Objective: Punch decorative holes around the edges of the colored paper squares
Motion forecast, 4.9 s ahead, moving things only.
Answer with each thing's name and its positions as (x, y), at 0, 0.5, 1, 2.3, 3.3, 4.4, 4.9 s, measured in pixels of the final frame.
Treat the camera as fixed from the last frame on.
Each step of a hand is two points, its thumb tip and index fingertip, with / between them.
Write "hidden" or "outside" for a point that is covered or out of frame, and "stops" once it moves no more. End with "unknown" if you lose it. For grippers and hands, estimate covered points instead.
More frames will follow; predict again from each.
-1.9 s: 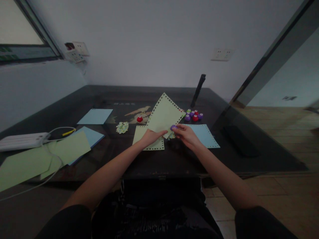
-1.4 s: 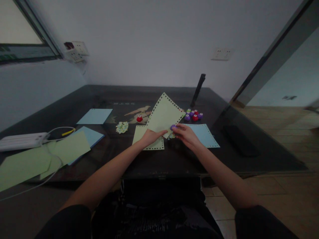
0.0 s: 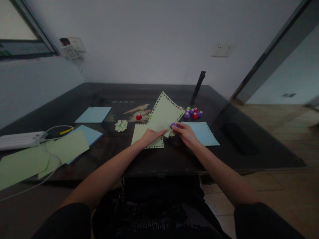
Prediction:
light green paper square with punched edges: (164, 114) (165, 114) (167, 114) (160, 111) (159, 111) (154, 110) (155, 111)
purple craft punch: (173, 125) (174, 126) (174, 124) (182, 123) (178, 126) (185, 116) (197, 105)
left hand: (167, 130)/(165, 121) (167, 130)/(165, 122) (166, 128)/(168, 125) (163, 125)/(164, 125) stops
right hand: (172, 127)/(172, 125) (172, 127)/(173, 126) (172, 127)/(173, 125) (183, 117)/(177, 124) (178, 119)/(174, 126) (183, 119)/(183, 115) (194, 107)/(195, 103)

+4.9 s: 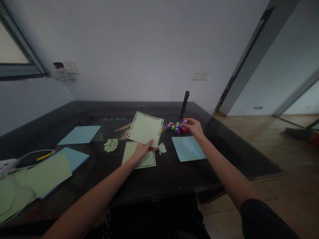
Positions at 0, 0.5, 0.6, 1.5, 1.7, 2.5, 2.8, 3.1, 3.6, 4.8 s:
light green paper square with punched edges: (146, 129) (147, 130) (148, 130) (160, 132) (162, 131) (191, 138) (192, 146) (191, 147) stops
purple craft punch: (184, 122) (172, 129) (171, 129) hidden hidden (171, 131) stops
left hand: (154, 140)/(153, 137) (155, 142)/(154, 137) (156, 143)/(155, 138) (155, 144)/(155, 143) (152, 140)/(152, 142) (178, 142)/(179, 141) (180, 151)/(181, 147) (179, 153)/(180, 149) (178, 152)/(180, 147) (137, 149)/(136, 140)
right hand: (182, 124)/(183, 120) (171, 132)/(171, 128) (170, 132)/(171, 128) (171, 128)/(171, 129) (172, 131)/(173, 130) (199, 139)/(199, 134) (200, 146)/(199, 141) (200, 147)/(199, 142) (200, 148)/(200, 143) (148, 147)/(148, 140)

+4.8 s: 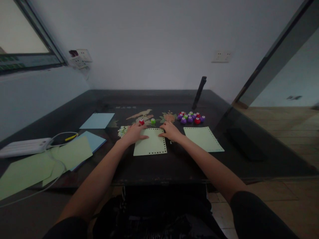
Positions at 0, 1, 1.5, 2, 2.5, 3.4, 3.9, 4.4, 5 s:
light green paper square with punched edges: (151, 141) (150, 141) (149, 135) (155, 125) (167, 124) (172, 120) (175, 119) (175, 118) (180, 115)
red craft punch: (142, 122) (142, 122) (142, 122) (142, 122) (142, 122) (142, 122) (141, 122) (145, 118) (160, 127)
left hand: (148, 137)/(148, 128) (145, 129)/(146, 126) (144, 121)/(143, 121) (146, 122)/(147, 121) (156, 131)/(155, 135) (141, 120)/(142, 118) (143, 124)/(141, 121) (147, 121)/(147, 116) (163, 129)/(163, 126)
right hand: (159, 136)/(159, 128) (159, 133)/(160, 129) (159, 134)/(156, 131) (164, 128)/(164, 129) (173, 134)/(171, 132) (174, 133)/(173, 128) (175, 131)/(174, 128) (176, 131)/(174, 128) (178, 128)/(177, 123)

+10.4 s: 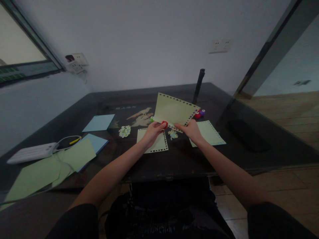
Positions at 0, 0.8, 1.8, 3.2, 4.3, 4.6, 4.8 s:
light green paper square with punched edges: (174, 112) (177, 113) (180, 116) (185, 115) (190, 112) stops
red craft punch: (164, 124) (166, 125) (170, 128) (173, 130) (171, 133) (170, 130) (170, 128)
left hand: (166, 124)/(166, 123) (168, 125)/(168, 126) (172, 128)/(172, 130) (176, 132)/(174, 130) (172, 139)/(176, 127) (173, 136)/(174, 127) (173, 132)/(173, 126)
right hand: (175, 125)/(175, 121) (176, 126)/(176, 121) (180, 130)/(180, 126) (184, 129)/(184, 127) (186, 127)/(186, 125) (187, 126)/(187, 124) (192, 124)/(190, 123)

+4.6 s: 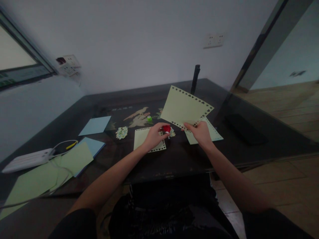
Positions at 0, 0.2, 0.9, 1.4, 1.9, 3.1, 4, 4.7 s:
light green paper square with punched edges: (185, 108) (185, 107) (227, 107) (217, 110) (214, 111) (203, 124) (199, 130) (202, 127)
red craft punch: (166, 129) (166, 127) (173, 111) (175, 114) (178, 113) stops
left hand: (170, 135)/(171, 126) (169, 131)/(170, 125) (177, 112)/(177, 112) (177, 117)/(177, 115) (180, 115)/(179, 111) (189, 125)/(187, 121) (195, 137)/(194, 135) (200, 145)/(201, 138)
right hand: (184, 124)/(183, 122) (188, 122)/(186, 120) (224, 121)/(223, 119) (220, 123)/(220, 119) (219, 123)/(219, 120) (217, 127)/(218, 121) (215, 131)/(213, 128) (217, 127)/(215, 125)

